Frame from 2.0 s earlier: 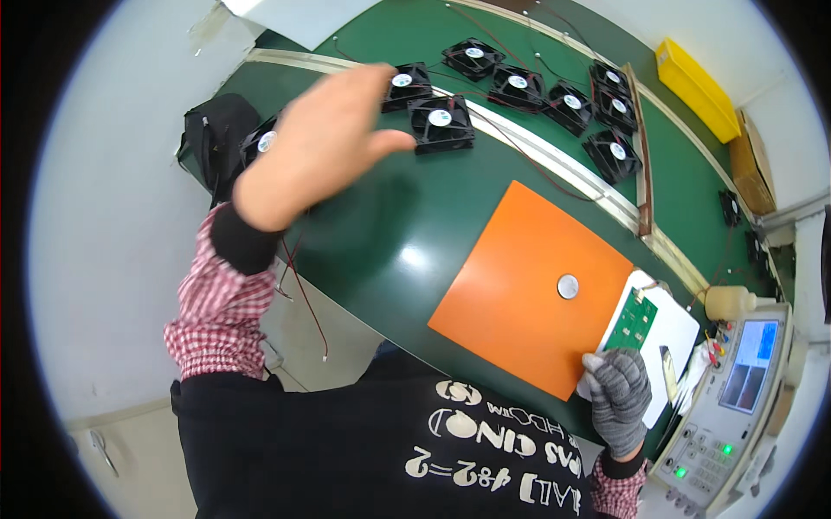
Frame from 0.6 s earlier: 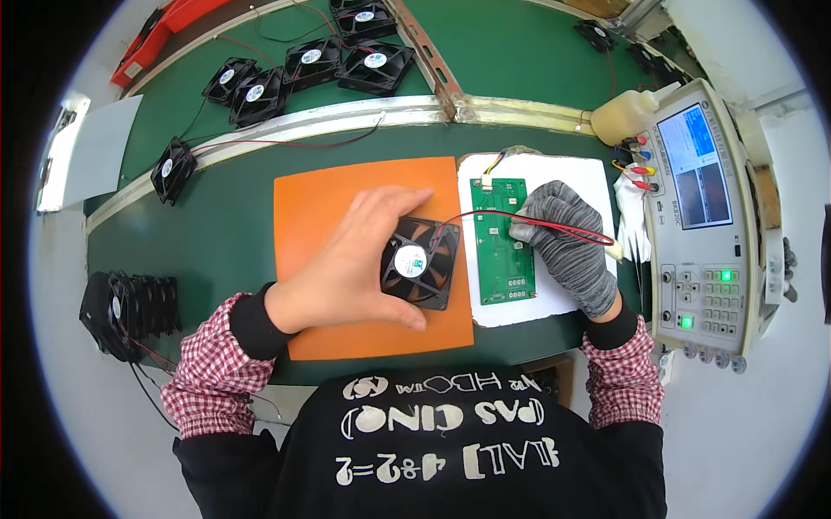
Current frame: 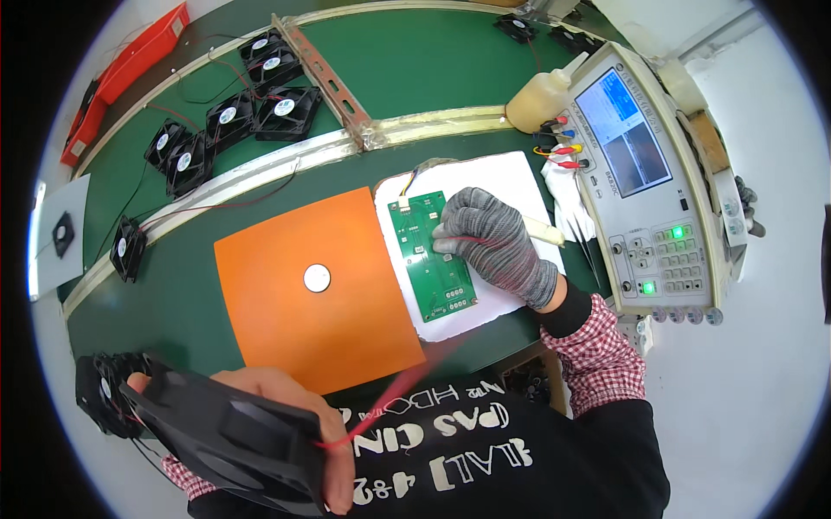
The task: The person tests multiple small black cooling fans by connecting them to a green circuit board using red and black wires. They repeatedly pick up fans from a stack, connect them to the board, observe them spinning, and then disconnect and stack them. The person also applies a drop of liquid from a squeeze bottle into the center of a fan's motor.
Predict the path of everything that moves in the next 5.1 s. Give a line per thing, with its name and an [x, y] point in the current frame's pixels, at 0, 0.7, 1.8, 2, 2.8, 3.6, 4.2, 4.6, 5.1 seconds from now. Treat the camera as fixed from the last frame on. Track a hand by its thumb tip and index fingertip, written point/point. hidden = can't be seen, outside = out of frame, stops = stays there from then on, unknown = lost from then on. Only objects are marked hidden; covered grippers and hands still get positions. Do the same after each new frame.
small black cooling fan: [234, 439] [455, 15] [455, 15] [455, 15] [455, 15] [455, 15] [455, 15] [455, 15] hidden
small black cooling fan: [287, 113] [289, 113] [349, 281] [349, 301] [402, 47] [470, 8] stops
small black cooling fan: [230, 121] [230, 121] [230, 121] [230, 121] hidden [276, 247] [330, 396] [255, 432] [481, 13]
left hand: [249, 476]/[323, 391] [298, 131]/[285, 120] [358, 335]/[337, 234] [338, 327]/[331, 276] [271, 108]/[245, 51] [223, 222]/[226, 200] [339, 411]/[313, 350] [307, 417]/[224, 338] [275, 84]/[269, 74]
right hand: [438, 249]/[445, 237] [448, 233]/[457, 208] [450, 243]/[438, 232] [457, 248]/[430, 238] [458, 225]/[456, 207] [449, 265]/[445, 253] [442, 245]/[437, 236] [441, 244]/[439, 236] [447, 248]/[450, 219]

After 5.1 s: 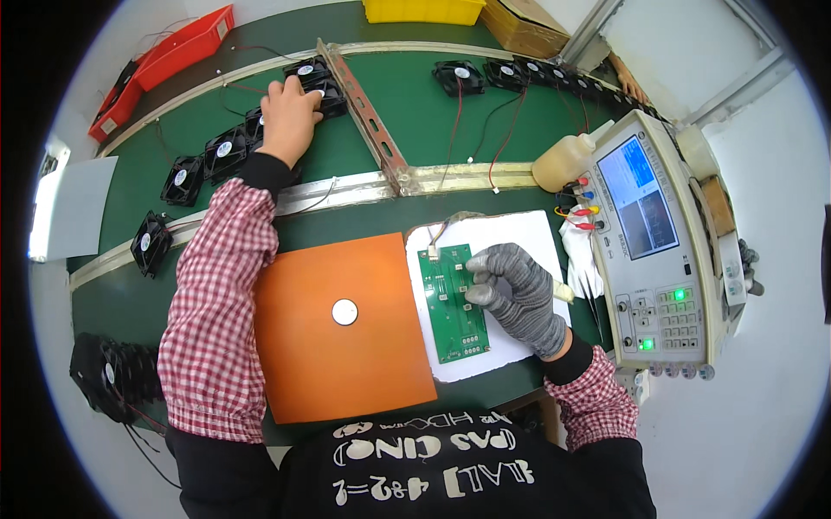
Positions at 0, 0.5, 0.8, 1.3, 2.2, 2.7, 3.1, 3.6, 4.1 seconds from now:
small black cooling fan: [323, 99] [426, 428] [364, 322] [301, 260] [366, 471] [364, 433] [521, 93] stops
small black cooling fan: [238, 184] [238, 184] [238, 184] [238, 184] [238, 184] [238, 184] [340, 148] [338, 295] [356, 316]
left hand: [323, 111]/[319, 100] [362, 440]/[371, 438] [323, 376]/[319, 374] [272, 305]/[272, 299] [343, 450]/[328, 411] [320, 401]/[261, 368] [346, 162]/[339, 143] [294, 335]/[296, 332] [359, 363]/[346, 329]
right hand: [470, 295]/[476, 269] [455, 356]/[433, 338] [452, 332]/[434, 296] [483, 284]/[479, 274] [462, 297]/[469, 283] [453, 296]/[460, 282] [472, 275]/[479, 255] [473, 316]/[456, 299] [465, 290]/[468, 279]

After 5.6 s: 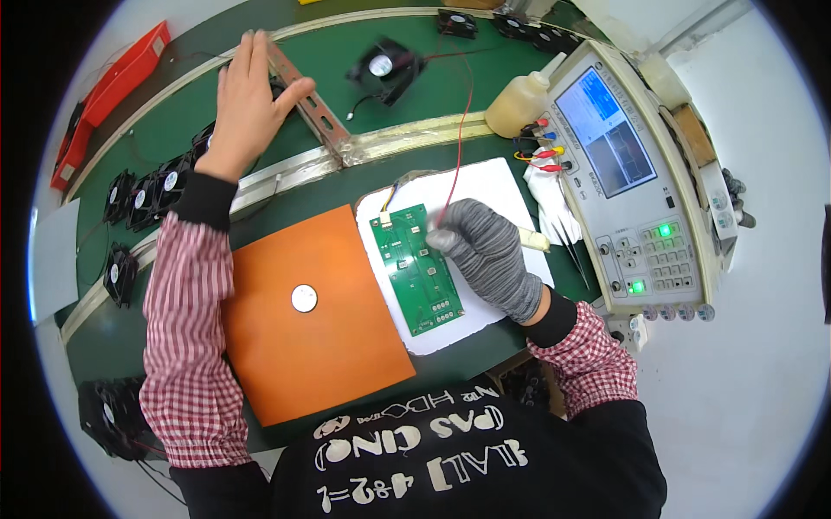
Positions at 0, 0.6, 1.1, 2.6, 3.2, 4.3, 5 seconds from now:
small black cooling fan: [386, 70] [462, 29] stops
small black cooling fan: [268, 99] [268, 99] [268, 99] [277, 427] [477, 37] stops
small black cooling fan: [208, 144] [208, 144] [208, 144] [208, 144] [396, 279] [329, 383] [372, 121]
small black cooling fan: [174, 183] [174, 183] [174, 183] [174, 183] [174, 183] [174, 183] [289, 153]
left hand: [312, 93]/[274, 36] [316, 387]/[357, 370] [280, 285]/[294, 236] [283, 378]/[172, 336] [384, 289]/[418, 257] [341, 379]/[307, 350] [374, 191]/[311, 43]
right hand: [432, 245]/[439, 212] [443, 309]/[418, 297] [438, 251]/[435, 240] [433, 256]/[432, 248] [446, 254]/[445, 207] [430, 262]/[433, 249] [433, 260]/[438, 249]

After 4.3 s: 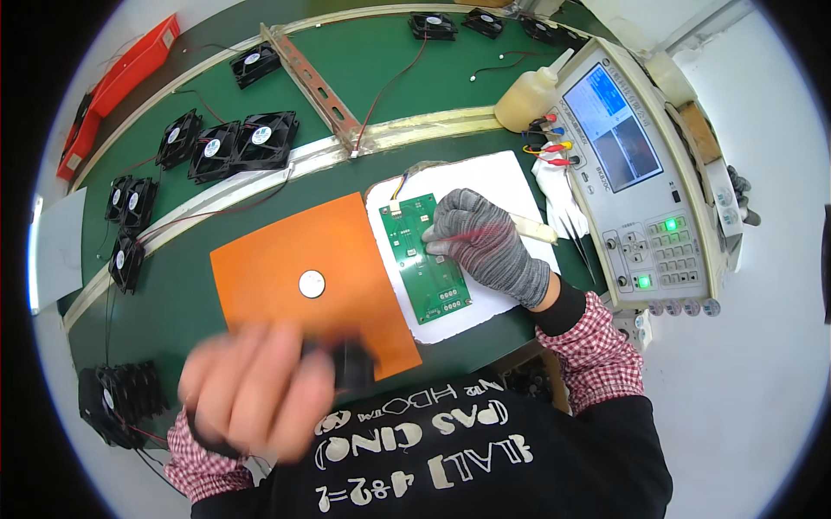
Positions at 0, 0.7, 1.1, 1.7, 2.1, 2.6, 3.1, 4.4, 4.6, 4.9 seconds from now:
small black cooling fan: [331, 370] [375, 109] [428, 21] [428, 21] [428, 21] [428, 21] [428, 21] hidden hidden hidden
small black cooling fan: [265, 140] [316, 139] [332, 139] [260, 251] [327, 291] [283, 497] [326, 438] [453, 41] stops
small black cooling fan: [214, 152] [214, 152] [214, 152] [214, 152] [214, 152] [214, 152] [214, 152] [336, 290] stops
left hand: [344, 368]/[309, 335] [378, 177]/[316, 31] [317, 194]/[310, 185] [257, 298]/[260, 290] [347, 336]/[330, 244] [245, 511]/[271, 479] [323, 390]/[261, 366] [351, 340]/[324, 242] [363, 349]/[339, 243] [354, 337]/[331, 248]
right hand: [434, 253]/[437, 240] [437, 251]/[441, 240] [449, 231]/[457, 186] [444, 237]/[441, 221] [435, 248]/[438, 235] [434, 252]/[440, 239] [432, 253]/[439, 241] [439, 245]/[439, 233] stops

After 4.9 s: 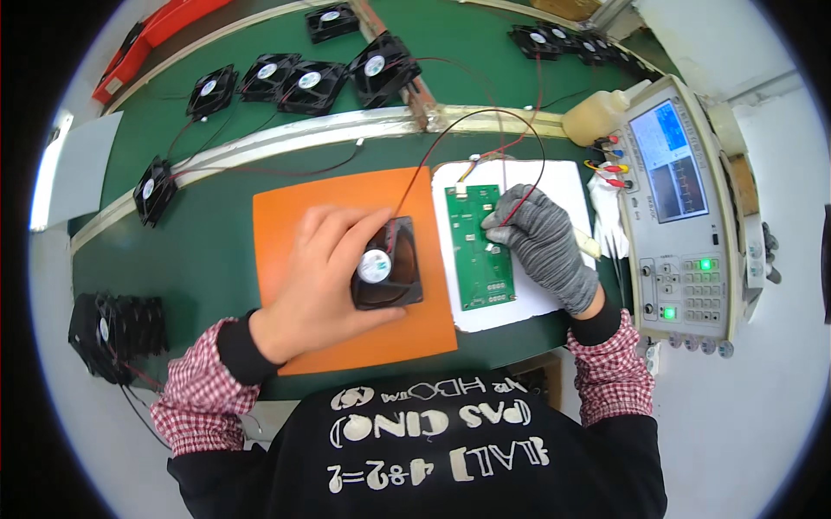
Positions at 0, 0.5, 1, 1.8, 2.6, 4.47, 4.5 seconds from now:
small black cooling fan: [384, 265] [216, 414] [461, 214] [540, 25] [540, 25] hidden hidden
small black cooling fan: [383, 69] [383, 69] [383, 69] [283, 108] [385, 276] [265, 385] [271, 387]
left hand: [391, 311]/[393, 214] [267, 466]/[344, 408] [469, 269]/[501, 71] [305, 126]/[285, 49] [378, 326]/[406, 226] [297, 378]/[254, 288] [300, 368]/[214, 299]
right hand: [493, 238]/[492, 224] [489, 238]/[491, 228] [487, 239]/[494, 228] [517, 235]/[516, 213] [495, 234]/[502, 228] [483, 241]/[492, 231] [483, 241]/[491, 231]

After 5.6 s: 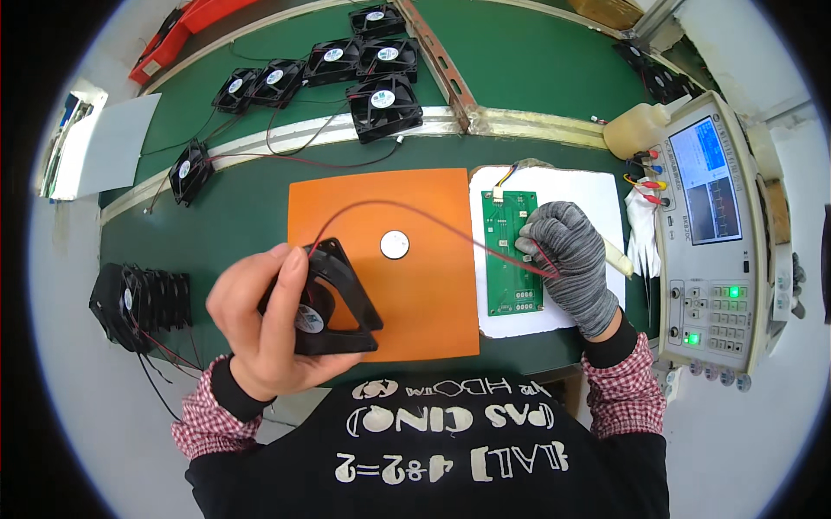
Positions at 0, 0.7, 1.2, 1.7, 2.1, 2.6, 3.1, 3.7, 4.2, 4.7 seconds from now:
small black cooling fan: [322, 305] [329, 411] [304, 293] [369, 252] [435, 281] [522, 381] [781, 438] [763, 347] [771, 323] [771, 345]
small black cooling fan: [386, 108] [386, 108] [386, 108] [386, 108] [386, 108] [386, 108] [386, 108] [386, 108] [397, 110] [304, 151]
left hand: [362, 338]/[313, 237] [323, 386]/[324, 308] [245, 241]/[369, 250] [272, 189]/[417, 210] [413, 320]/[408, 215] [453, 416]/[498, 289] [442, 338]/[458, 279] [423, 311]/[439, 268] [400, 146]/[376, 88] [317, 224]/[244, 75]
right hand: [521, 245]/[529, 236] [512, 247]/[517, 238] [515, 246]/[518, 237] [519, 253]/[526, 240] [524, 246]/[529, 233] [464, 410]/[510, 318] [766, 428]/[781, 443] [751, 366]/[774, 342] [767, 367]/[792, 323] [615, 342]/[624, 322]

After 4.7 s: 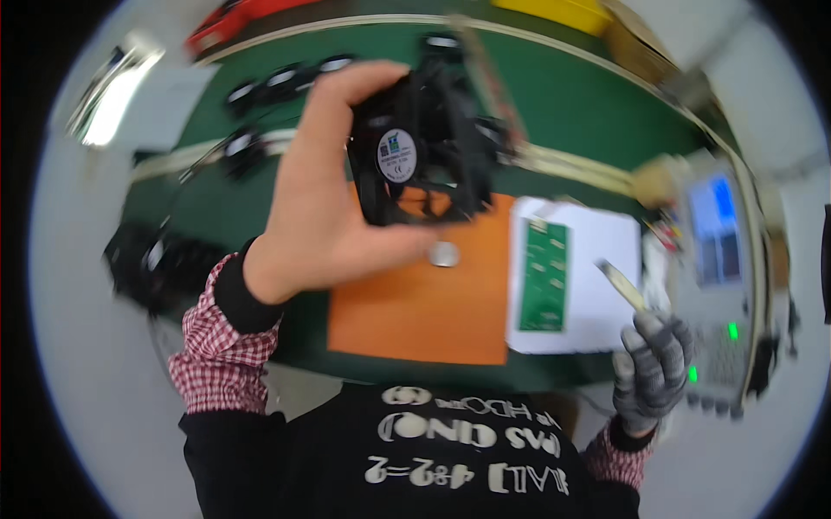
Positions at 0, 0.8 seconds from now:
small black cooling fan: [418, 149] [161, 255]
left hand: [405, 216]/[380, 68] [181, 267]/[146, 233]
right hand: [629, 361]/[638, 344] [559, 306]/[563, 294]

